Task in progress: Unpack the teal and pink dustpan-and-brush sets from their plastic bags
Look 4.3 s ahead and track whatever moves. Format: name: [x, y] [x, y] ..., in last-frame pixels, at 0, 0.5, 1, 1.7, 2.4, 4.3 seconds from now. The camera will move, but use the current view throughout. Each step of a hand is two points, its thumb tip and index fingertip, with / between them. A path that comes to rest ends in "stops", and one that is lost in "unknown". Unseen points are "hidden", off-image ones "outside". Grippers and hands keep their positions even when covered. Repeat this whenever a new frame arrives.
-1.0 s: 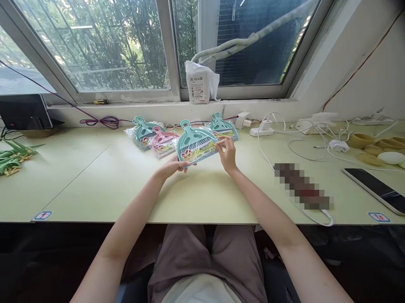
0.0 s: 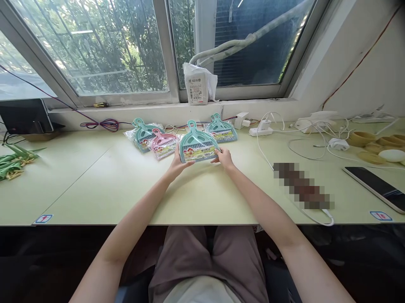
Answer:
bagged teal dustpan-and-brush set: [198, 146] [193, 144] [197, 144] [194, 146] [192, 146] [149, 135]
pink dustpan: [164, 144] [164, 144] [164, 144] [164, 144] [164, 144] [181, 149]
pink hand brush with white bristles: [165, 146] [165, 146] [165, 146] [165, 146] [165, 146] [181, 151]
clear plastic bag: [165, 147] [165, 147] [165, 147] [165, 147] [165, 147] [181, 152]
colorful paper label card: [166, 151] [166, 151] [166, 151] [166, 151] [166, 151] [181, 158]
left hand: [193, 159]/[180, 140] [182, 152]/[182, 150] [187, 152]/[185, 152] [186, 151]/[182, 153] [184, 150]/[181, 153] [172, 156]/[173, 154]
right hand: [215, 150]/[213, 151] [208, 151]/[207, 153] [205, 151]/[209, 152] [207, 148]/[206, 151] [199, 154]/[196, 156] [189, 166]/[185, 160]

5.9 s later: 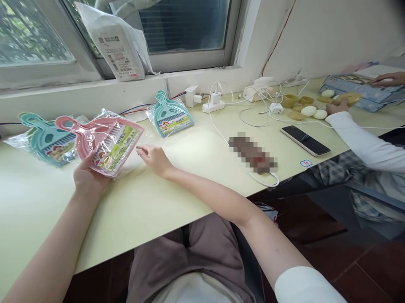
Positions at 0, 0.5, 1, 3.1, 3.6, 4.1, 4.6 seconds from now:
pink dustpan: [106, 143] [116, 143] [115, 145] [127, 150] [125, 147] [100, 147] [95, 152]
pink hand brush with white bristles: [108, 143] [117, 144] [116, 145] [133, 150] [133, 147] [111, 147] [119, 140]
clear plastic bag: [113, 143] [122, 141] [120, 143] [65, 146] [90, 141] stops
colorful paper label card: [118, 150] [129, 152] [126, 152] [139, 159] [136, 158] [144, 170] [125, 175]
left hand: [99, 154]/[102, 145] [104, 151]/[111, 144] [85, 148]/[105, 140] [63, 158]/[80, 158] [80, 147]/[104, 147] [88, 149]/[96, 147] [111, 164]/[109, 147]
right hand: [131, 151]/[133, 151] [135, 141]/[140, 142] [141, 137]/[141, 143] [142, 149]/[152, 140] [142, 146]/[152, 138] [149, 161]/[147, 151] [130, 152]/[130, 140]

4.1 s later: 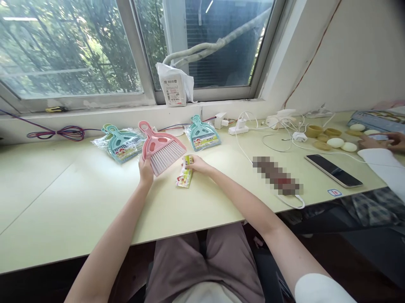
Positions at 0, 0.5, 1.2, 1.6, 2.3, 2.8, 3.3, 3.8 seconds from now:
pink dustpan: [161, 150] [169, 152] [175, 156] [139, 148] [161, 177] stops
pink hand brush with white bristles: [163, 151] [176, 147] [184, 153] [190, 153] [225, 179] stops
left hand: [150, 151]/[152, 150] [168, 163]/[166, 151] [174, 159]/[176, 154] [129, 154]/[131, 152] [149, 156]/[155, 166] [151, 158]/[156, 166] [153, 159]/[158, 167] [199, 146]/[191, 139]
right hand: [185, 166]/[184, 158] [179, 157]/[180, 148] [184, 153]/[188, 152] [188, 144]/[189, 147] [212, 153]/[207, 147] [205, 142]/[205, 144] [203, 142]/[202, 143] [201, 142]/[201, 143]

